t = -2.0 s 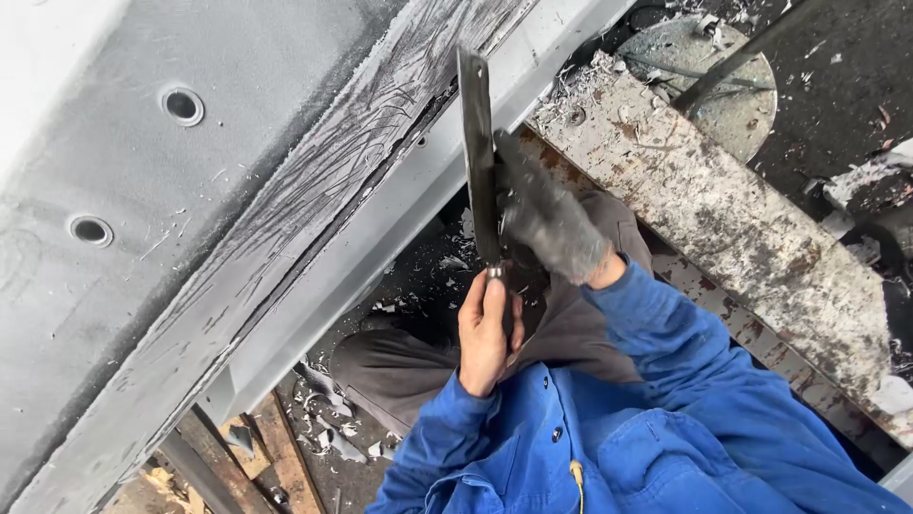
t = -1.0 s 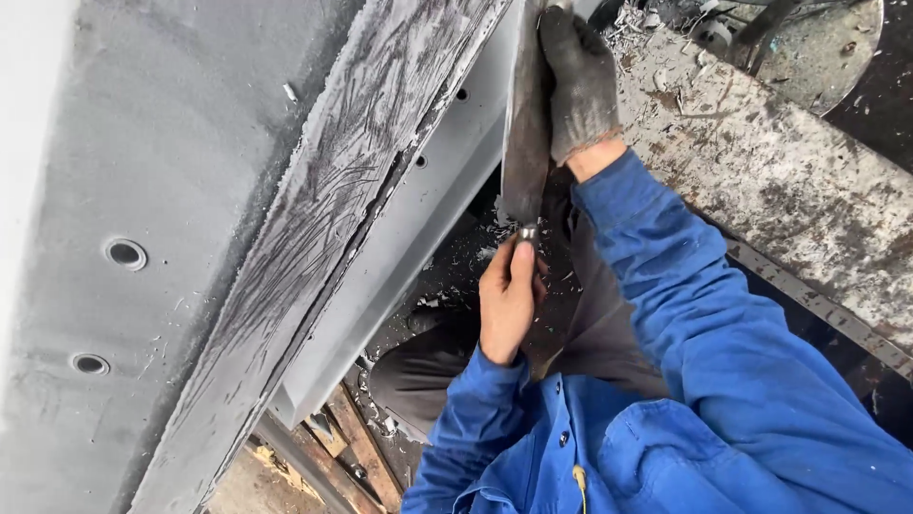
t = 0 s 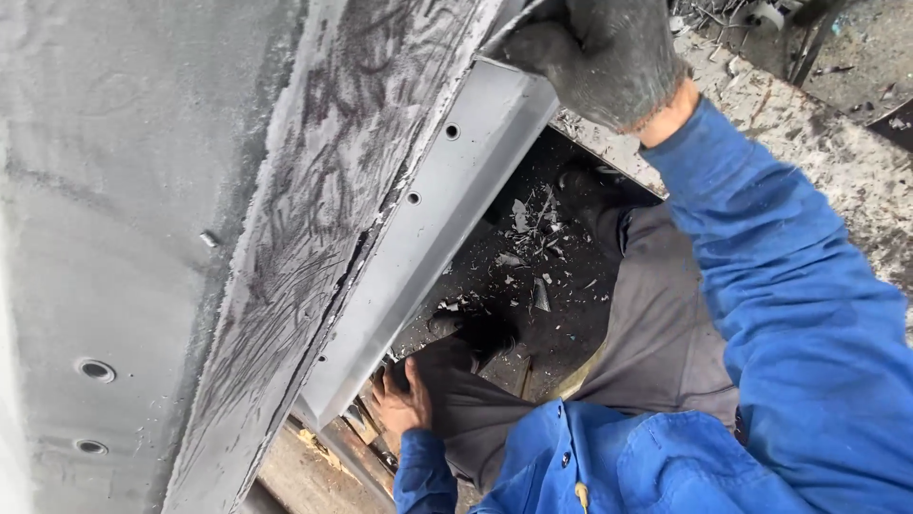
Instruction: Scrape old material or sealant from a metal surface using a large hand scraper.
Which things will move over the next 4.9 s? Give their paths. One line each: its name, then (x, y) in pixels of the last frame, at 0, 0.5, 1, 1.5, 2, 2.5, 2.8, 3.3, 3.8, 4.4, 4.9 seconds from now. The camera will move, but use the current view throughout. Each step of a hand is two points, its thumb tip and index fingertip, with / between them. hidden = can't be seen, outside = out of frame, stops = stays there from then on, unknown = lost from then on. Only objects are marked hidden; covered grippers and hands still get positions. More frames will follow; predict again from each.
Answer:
large steel cleaver-style scraper with dark handle: (511, 26) (615, 83) (567, 64) (528, 48) (575, 5) outside outside outside outside outside (756, 5)
left hand: (410, 360)/(387, 363) (419, 339)/(401, 340) (420, 350)/(400, 351) (423, 349)/(404, 351) (422, 344)/(402, 345) (425, 341)/(404, 343) (431, 335)/(411, 337) (434, 327)/(413, 330) (437, 317)/(414, 318) stops
right hand: (529, 43)/(508, 11) (453, 151)/(451, 139) (567, 16)/(547, 7) (553, 12)/outside outside outside outside unknown

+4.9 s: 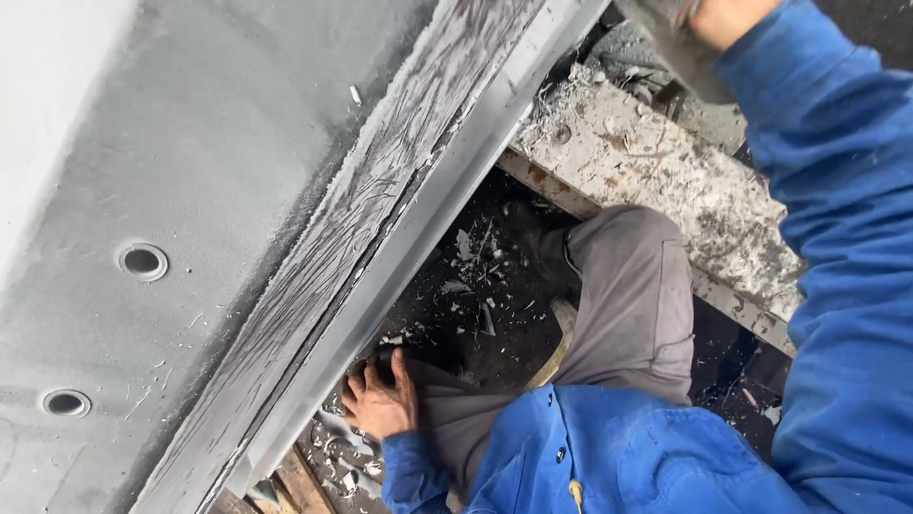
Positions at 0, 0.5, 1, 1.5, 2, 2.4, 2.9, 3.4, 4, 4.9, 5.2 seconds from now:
large steel cleaver-style scraper with dark handle: (642, 100) (630, 119) (577, 192) (556, 232) (586, 213) (541, 265) (498, 274) (467, 347) (437, 373) outside (426, 421)
left hand: (399, 355)/(373, 357) (398, 351)/(372, 354) (403, 347)/(377, 350) (406, 354)/(384, 355) (533, 349)/(546, 320) (583, 315)/(623, 317) (529, 325)/(562, 331) (513, 404)/(541, 407) (486, 426)/(514, 426) outside (477, 498)/(490, 489)

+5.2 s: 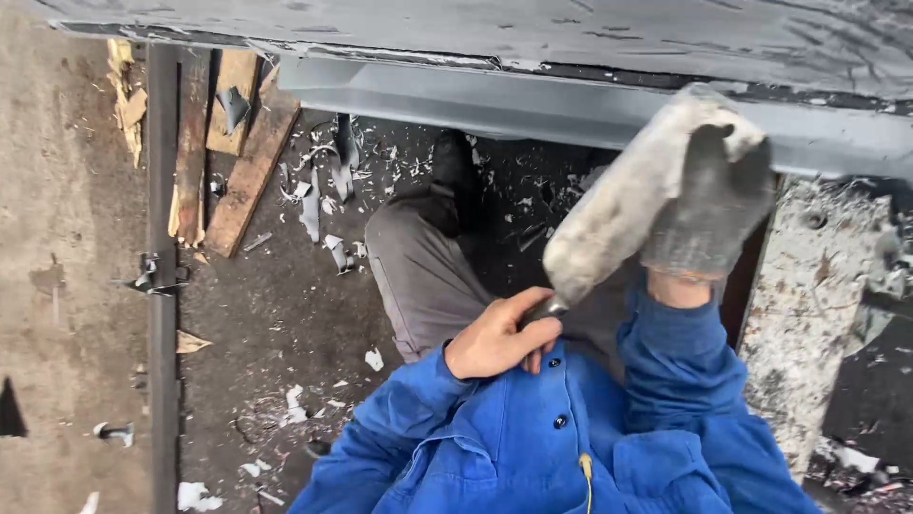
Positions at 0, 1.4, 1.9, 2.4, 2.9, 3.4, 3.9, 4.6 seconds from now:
large steel cleaver-style scraper with dark handle: (606, 221) (578, 222) (546, 209) (500, 218) (545, 203) (543, 198) (522, 197) (488, 187)
left hand: (553, 313)/(551, 317) (520, 312)/(538, 315) (505, 309)/(530, 316) (486, 313)/(509, 316) (529, 279)/(545, 284) (519, 276)/(536, 285) (501, 278)/(521, 287) (481, 263)/(509, 275)
right hand: (692, 127)/(700, 109) (633, 131)/(654, 109) (616, 95)/(625, 106) (524, 130)/(533, 109) (604, 128)/(611, 112) (595, 117)/(601, 122) (559, 102)/(571, 79) (495, 59)/(494, 58)

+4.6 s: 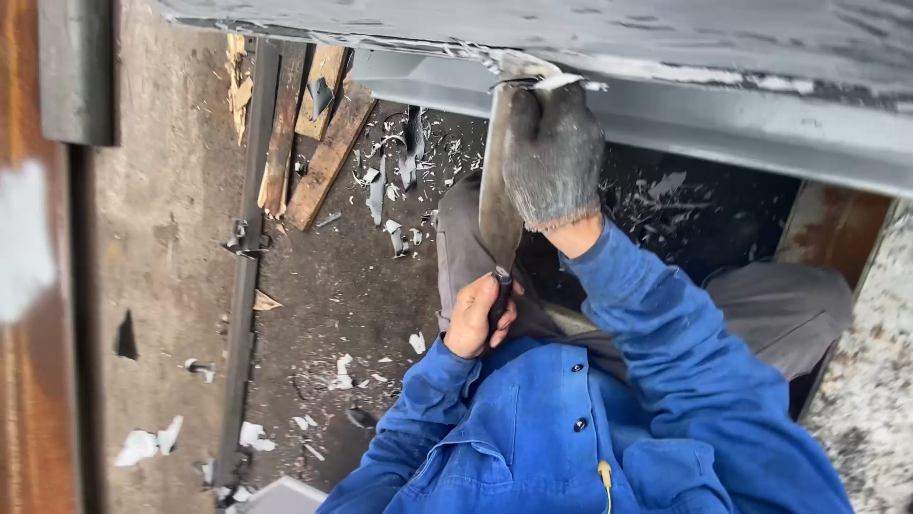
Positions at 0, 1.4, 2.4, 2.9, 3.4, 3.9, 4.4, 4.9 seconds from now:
large steel cleaver-style scraper with dark handle: (498, 200) (425, 219) (517, 255) (481, 247) (444, 221) (370, 212) (470, 230) (451, 232)
left hand: (486, 271)/(514, 286) (439, 280)/(471, 289) (484, 329)/(500, 339) (458, 337)/(489, 347) (414, 304)/(447, 316) (361, 294)/(401, 307) (440, 317)/(476, 330) (426, 313)/(466, 328)
right hand: (511, 75)/(512, 72) (435, 123)/(446, 128) (548, 187)/(571, 148) (519, 144)/(534, 112) (490, 111)/(499, 100) (386, 91)/(402, 79) (495, 133)/(503, 110) (492, 133)/(507, 109)

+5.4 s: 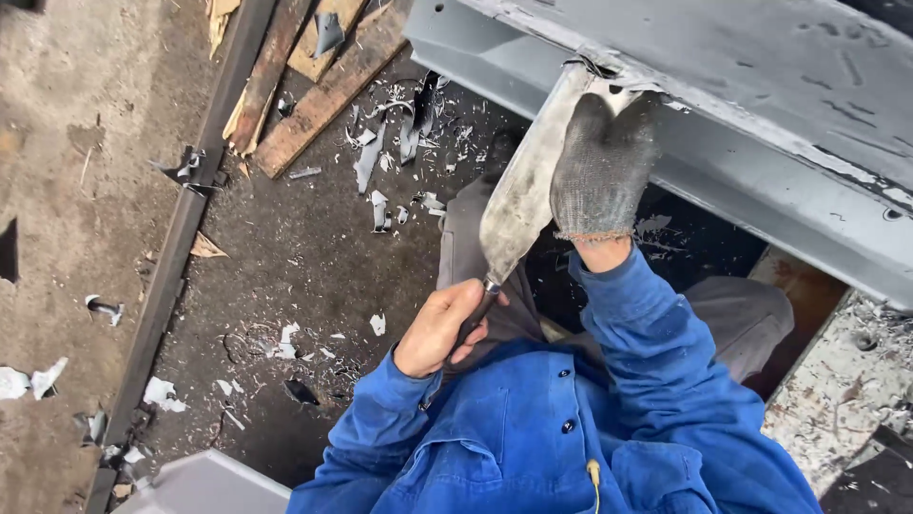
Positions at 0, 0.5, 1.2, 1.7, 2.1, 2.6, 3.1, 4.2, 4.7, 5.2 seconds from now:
large steel cleaver-style scraper with dark handle: (521, 197) (457, 174) (419, 153) (387, 119) (381, 135) (464, 167) (410, 136) (399, 141) (413, 134) (398, 103)
left hand: (472, 286)/(502, 308) (429, 263)/(469, 283) (385, 239)/(431, 263) (352, 200)/(402, 224) (375, 215)/(419, 227) (417, 257)/(443, 260) (379, 233)/(405, 243) (372, 232)/(414, 236) (369, 227)/(405, 232) (333, 196)/(362, 219)
right hand: (582, 106)/(594, 88) (500, 62)/(512, 63) (457, 120)/(447, 88) (409, 42)/(412, 24) (365, 25)/(378, 44) (495, 88)/(519, 104) (435, 42)/(442, 43) (413, 31)/(423, 34) (447, 42)/(467, 10) (452, 35)/(456, 19)

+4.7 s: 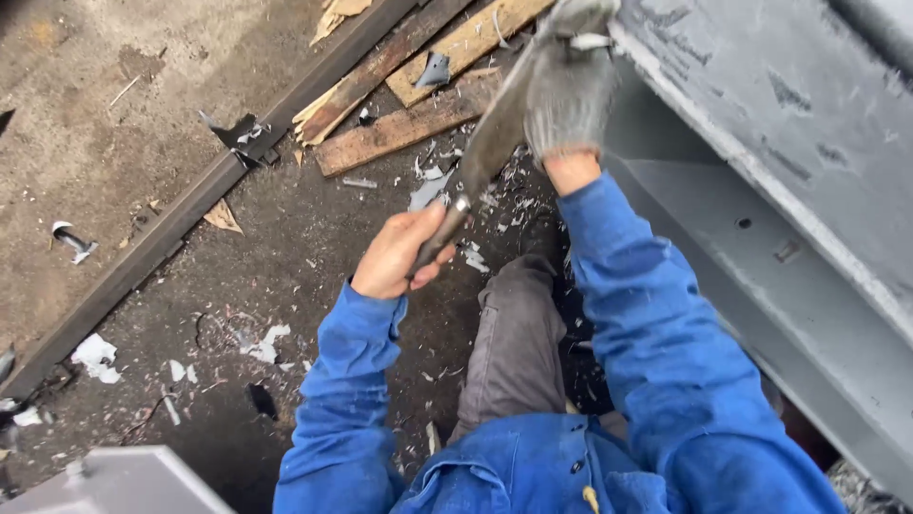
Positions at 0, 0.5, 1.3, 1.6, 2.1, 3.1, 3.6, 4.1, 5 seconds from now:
large steel cleaver-style scraper with dark handle: (495, 136) (476, 103) (549, 161) (549, 157) (544, 152) (537, 138) (573, 176) (581, 208) (465, 142)
left hand: (434, 208)/(461, 225) (410, 165)/(424, 199) (486, 225)/(493, 251) (508, 219)/(523, 236) (518, 196)/(535, 202) (535, 208)/(536, 205) (567, 225)/(563, 225) (550, 270)/(548, 291) (410, 234)/(427, 216)
right hand: (547, 66)/(576, 45) (529, 64)/(537, 52) (603, 76)/(599, 107) (584, 72)/(591, 76) (560, 78)/(588, 65) (550, 88)/(555, 70) (600, 136)/(611, 122) (613, 147)/(619, 134) (526, 50)/(527, 57)

